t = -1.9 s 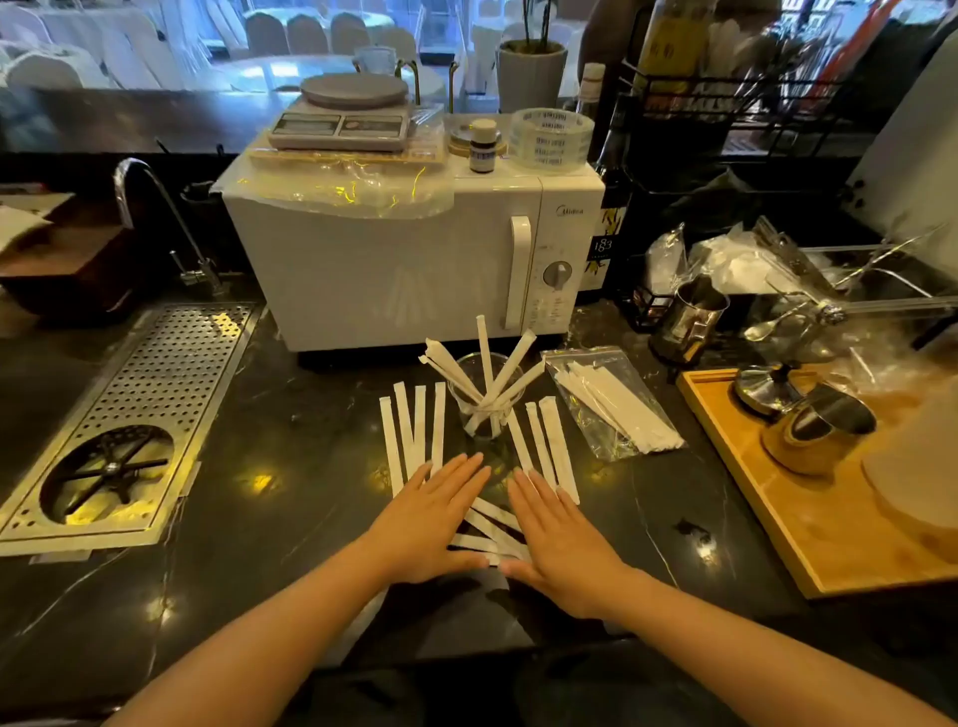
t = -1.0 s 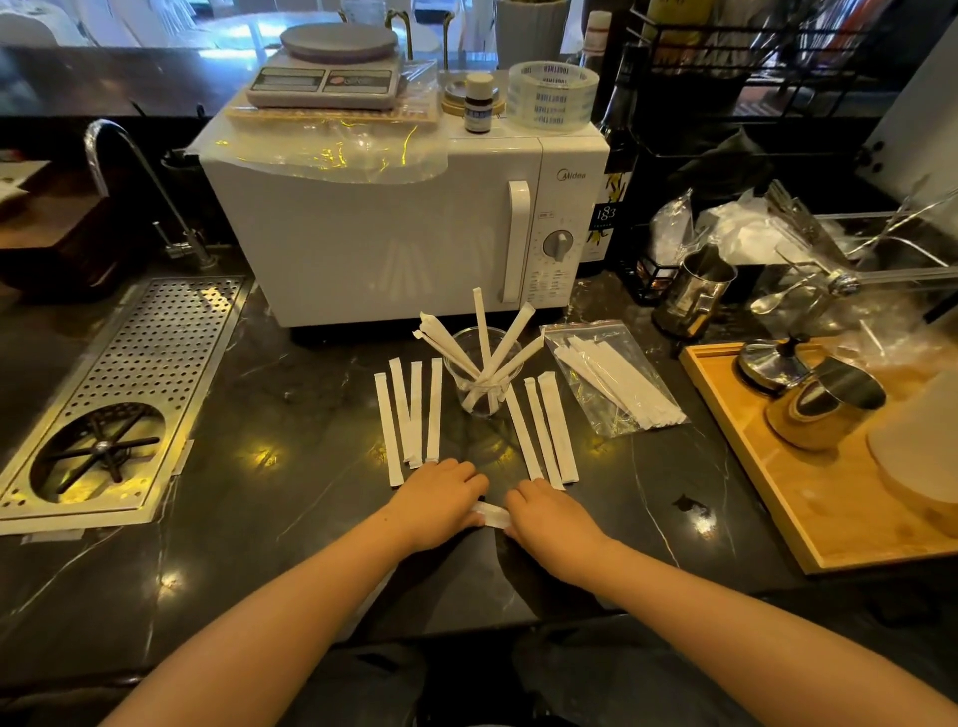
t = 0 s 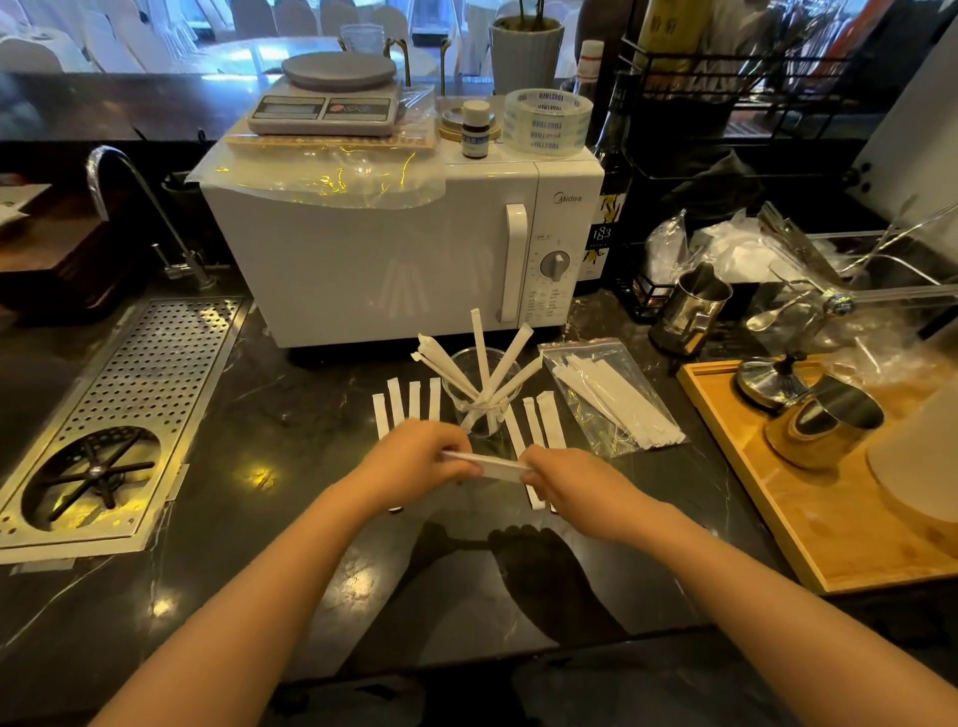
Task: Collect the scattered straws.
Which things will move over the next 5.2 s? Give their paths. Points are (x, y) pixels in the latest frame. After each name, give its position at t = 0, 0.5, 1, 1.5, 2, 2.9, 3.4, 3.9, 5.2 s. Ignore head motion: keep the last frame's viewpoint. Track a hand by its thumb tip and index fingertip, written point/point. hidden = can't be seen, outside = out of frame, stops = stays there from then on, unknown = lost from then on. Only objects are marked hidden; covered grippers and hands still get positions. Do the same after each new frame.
bundle of paper-wrapped straws: (494, 468) (476, 413) (447, 436) (426, 463) (415, 488) (452, 482) (475, 465) (451, 452) (301, 481)
small bunch of paper-wrapped straws: (540, 435) (540, 435) (540, 435) (540, 435) (544, 457) (571, 477) (564, 456) (464, 461) hidden
left hand: (481, 463)/(474, 467) (498, 395)/(512, 390) (460, 401)/(497, 424) (441, 428)/(466, 445) (432, 457)/(457, 476) (469, 450)/(489, 469) (511, 433)/(521, 440) (469, 420)/(486, 424) (315, 439)/(323, 466)
right hand: (517, 469)/(517, 474) (488, 436)/(482, 458) (475, 474)/(460, 490) (505, 441)/(550, 415) (511, 454)/(552, 435) (554, 474)/(567, 471) (541, 451)/(547, 453) (449, 458)/(448, 460) (371, 459)/(405, 409)

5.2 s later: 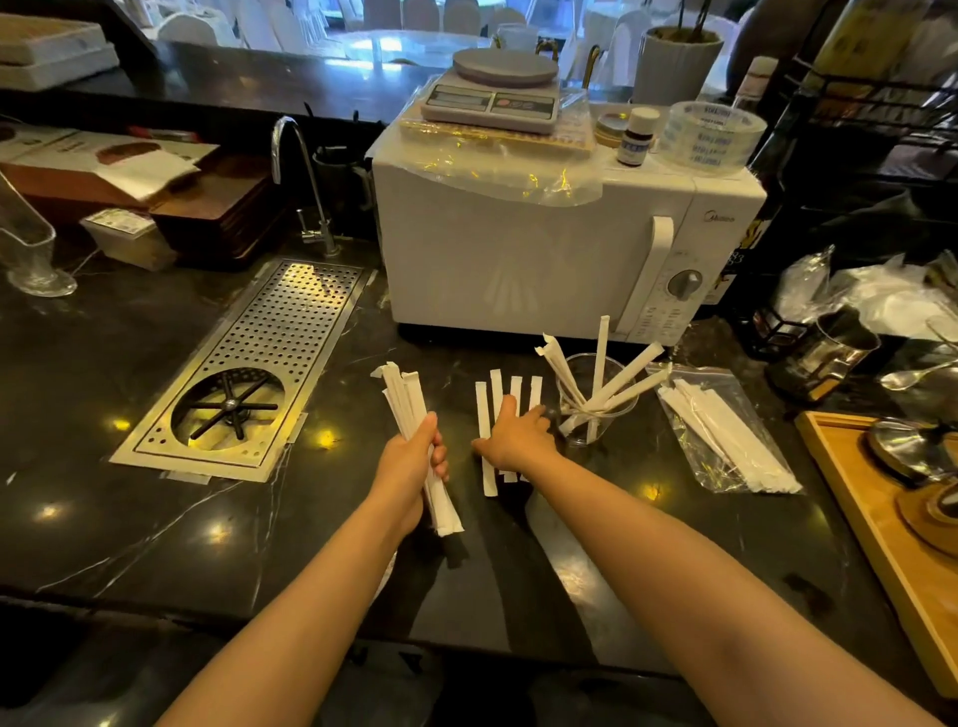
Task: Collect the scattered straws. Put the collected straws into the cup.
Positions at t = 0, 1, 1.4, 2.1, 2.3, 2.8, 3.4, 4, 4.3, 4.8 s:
bundle of paper-wrapped straws: (421, 450) (430, 447) (441, 440) (532, 432) (552, 432) (614, 437) (610, 461) (605, 453) (609, 426) (627, 319)
small bunch of paper-wrapped straws: (504, 430) (516, 445) (517, 453) (561, 444) hidden hidden hidden hidden hidden hidden
left hand: (435, 412)/(442, 440) (446, 411)/(449, 438) (464, 409)/(464, 434) (568, 407)/(567, 403) (591, 410)/(596, 408) (670, 435)/(683, 421) (651, 481)/(664, 443) (625, 475)/(630, 457) (622, 436)/(624, 439) (653, 310)/(659, 297)
right hand: (473, 442)/(509, 401) (524, 437)/(522, 429) (507, 453)/(516, 457) (546, 450)/(538, 446) (564, 452)/(562, 452) (610, 451)/(600, 412) (604, 466)/(592, 433) (597, 447)/(587, 437) (603, 410)/(580, 406) (620, 286)/(600, 285)

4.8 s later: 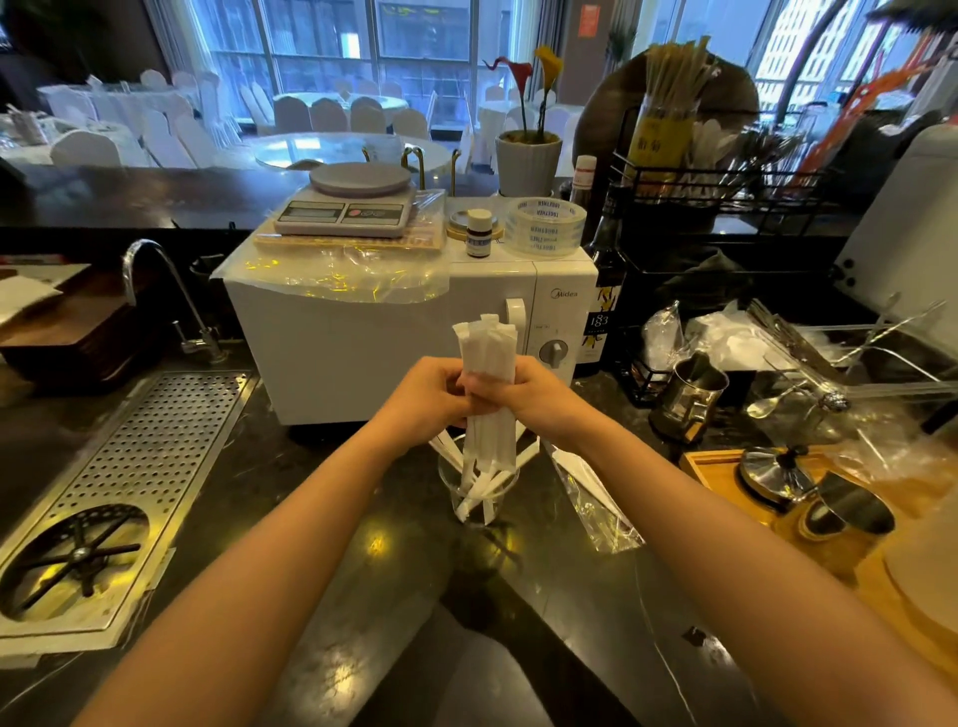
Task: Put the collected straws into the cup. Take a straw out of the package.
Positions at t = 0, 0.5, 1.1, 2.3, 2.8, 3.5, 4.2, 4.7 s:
bundle of paper-wrapped straws: (488, 402) (486, 394) (476, 440) (485, 448) stops
clear plastic zip bag: (596, 495) (596, 495) (596, 495) (596, 495) (596, 495) (596, 495) (596, 495) (614, 488)
batch of white wrapped straws: (590, 487) (590, 487) (590, 487) (590, 487) (590, 487) (590, 487) (590, 487) (614, 492)
left hand: (497, 396)/(504, 381) (490, 390)/(494, 377) (481, 425)/(481, 406) (455, 409)/(456, 374) (464, 409)/(447, 363) (566, 388)/(557, 333) (606, 492)/(554, 462) (606, 507)/(589, 502)
right hand: (462, 379)/(448, 377) (458, 372)/(447, 370) (461, 414)/(450, 403) (476, 422)/(467, 389) (479, 431)/(489, 377) (564, 408)/(589, 354) (635, 505)/(668, 471) (626, 506)/(640, 507)

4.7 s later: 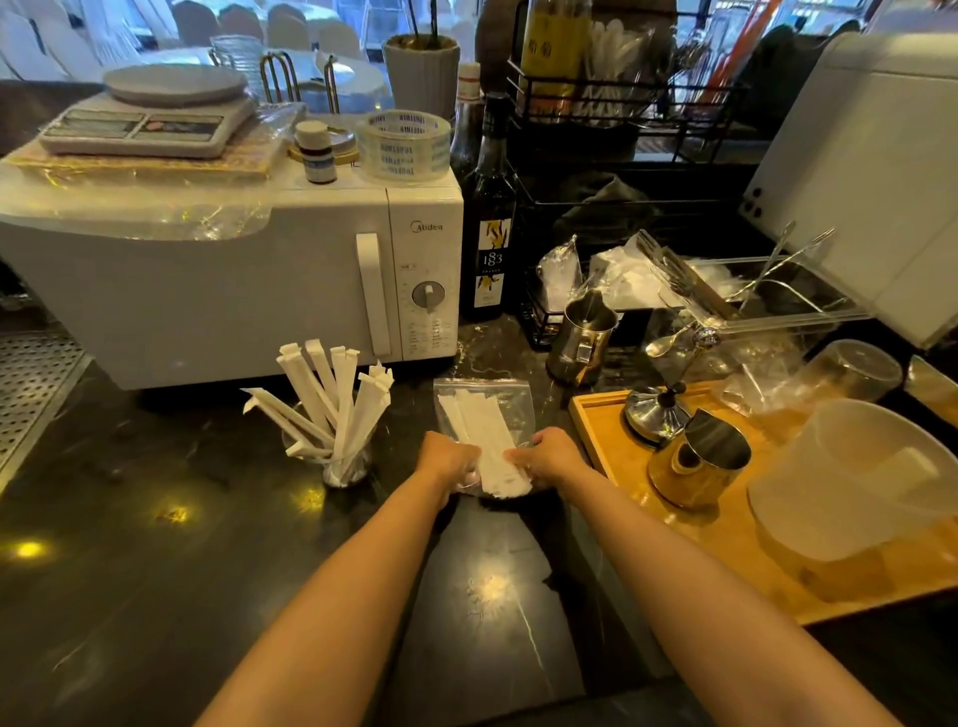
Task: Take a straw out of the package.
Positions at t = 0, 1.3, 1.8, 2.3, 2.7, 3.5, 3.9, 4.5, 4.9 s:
clear plastic zip bag: (486, 438) (384, 489) (310, 532) (280, 551) (246, 565) (214, 647) (195, 657) (201, 654) (185, 657)
batch of white wrapped straws: (485, 442) (379, 509) (303, 554) (246, 582) (219, 602) (190, 686) (164, 702) (174, 698) (158, 702)
left hand: (481, 457)/(470, 453) (363, 415)/(362, 409) (300, 453)/(310, 461) (290, 459)/(284, 446) (244, 450)/(207, 482) (261, 487)/(293, 545) (261, 486)/(259, 544) (274, 491)/(287, 535) (267, 487)/(271, 536)
right hand: (504, 455)/(517, 455) (415, 477)/(419, 463) (371, 449)/(373, 448) (302, 490)/(317, 509) (265, 479)/(293, 499) (216, 540)/(238, 561) (228, 522)/(252, 543) (229, 520)/(229, 561) (225, 528)/(241, 548)

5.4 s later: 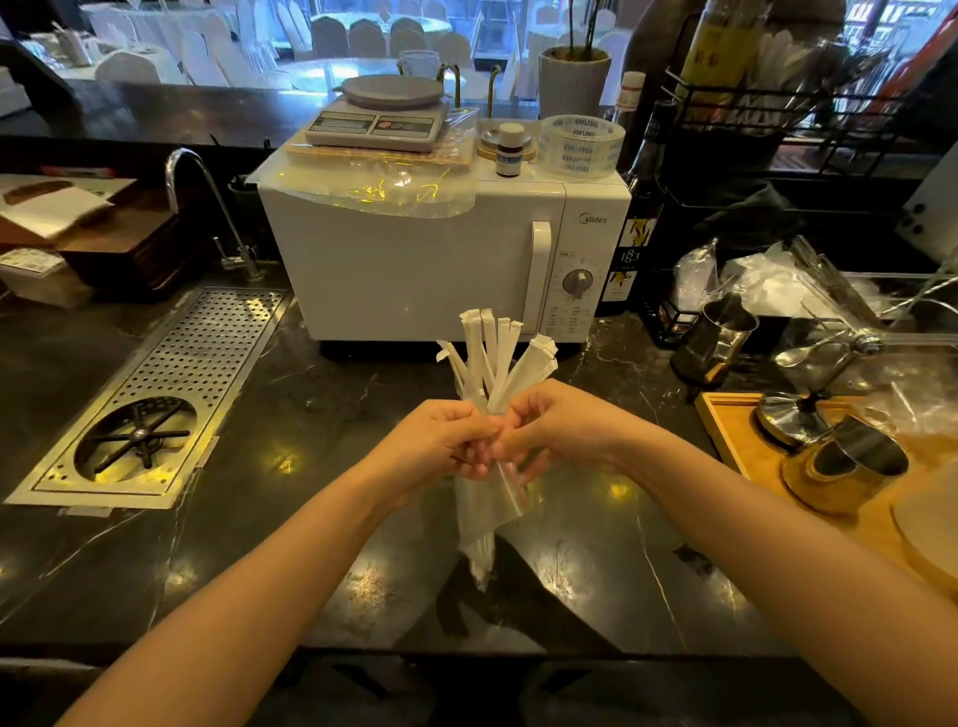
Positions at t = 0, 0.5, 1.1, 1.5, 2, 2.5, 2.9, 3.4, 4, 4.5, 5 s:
clear plastic zip bag: (486, 496) (487, 492) (486, 494) (490, 488) (498, 498) (490, 486) (500, 495) (491, 476) (459, 430) (417, 416) (419, 288)
batch of white wrapped straws: (477, 514) (478, 514) (480, 515) (488, 508) (494, 516) (489, 503) (497, 509) (482, 490) (431, 445) (406, 421) (414, 272)
left hand: (504, 421)/(501, 447) (500, 432)/(494, 473) (507, 429)/(513, 457) (497, 405)/(497, 434) (487, 405)/(490, 441) (466, 445)/(459, 468) (492, 440)/(478, 451) (428, 407)/(413, 438) (458, 354)/(444, 374) (437, 293)/(429, 332) (392, 257)/(432, 292)
right hand: (489, 453)/(495, 456) (486, 467)/(498, 467) (476, 452)/(505, 450) (487, 413)/(506, 425) (483, 405)/(478, 426) (520, 432)/(533, 439) (501, 447)/(508, 437) (552, 422)/(566, 431) (483, 409)/(460, 337) (454, 366)/(444, 361) (487, 273)/(479, 261)

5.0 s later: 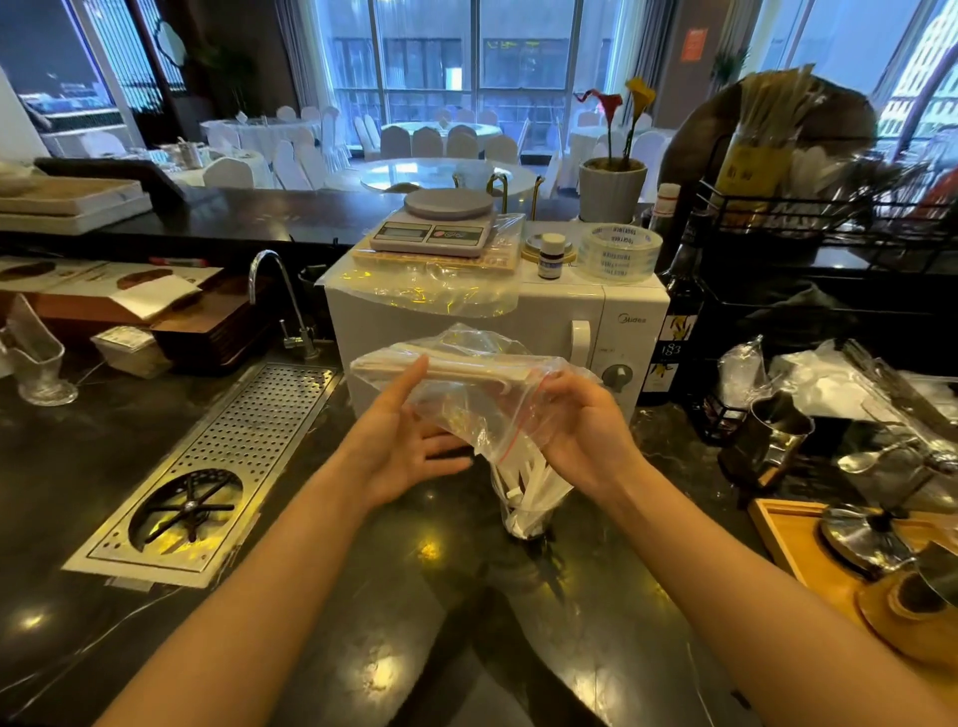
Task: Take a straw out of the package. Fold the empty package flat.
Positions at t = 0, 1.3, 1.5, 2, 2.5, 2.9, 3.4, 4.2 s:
clear plastic zip bag: (461, 393) (534, 395) (535, 396) (536, 395) (536, 405) (551, 357) (638, 318) (686, 490)
batch of white wrapped straws: (457, 369) (533, 391) (535, 421) (537, 469) stops
left hand: (438, 364)/(473, 394) (534, 372)/(546, 353) (530, 379)/(547, 354) (528, 379)/(545, 368) (531, 384)/(541, 378) (539, 334)/(547, 323) (595, 279)/(599, 256) (645, 473)/(657, 450)
right hand: (527, 381)/(520, 372) (529, 395)/(536, 373) (533, 397)/(538, 374) (540, 395)/(536, 385) (543, 395)/(534, 388) (573, 347)/(564, 352) (692, 306)/(676, 319) (731, 483)/(728, 503)

